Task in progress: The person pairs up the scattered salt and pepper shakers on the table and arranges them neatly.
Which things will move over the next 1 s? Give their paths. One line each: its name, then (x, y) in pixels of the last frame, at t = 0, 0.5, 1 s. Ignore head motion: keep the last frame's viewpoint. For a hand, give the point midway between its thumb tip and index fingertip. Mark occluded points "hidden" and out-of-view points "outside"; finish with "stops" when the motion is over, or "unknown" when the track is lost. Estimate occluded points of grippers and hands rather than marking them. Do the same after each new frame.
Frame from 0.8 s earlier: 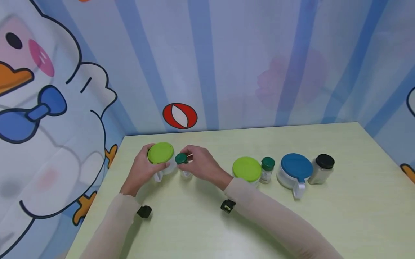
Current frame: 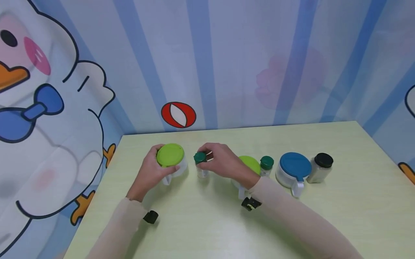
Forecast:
white seasoning pot with lime green lid: (172, 160) (180, 165) (186, 170)
small shaker with dark green cap: (202, 164) (209, 168) (213, 171)
left hand: (174, 153) (182, 157) (188, 163)
right hand: (198, 158) (205, 161) (209, 165)

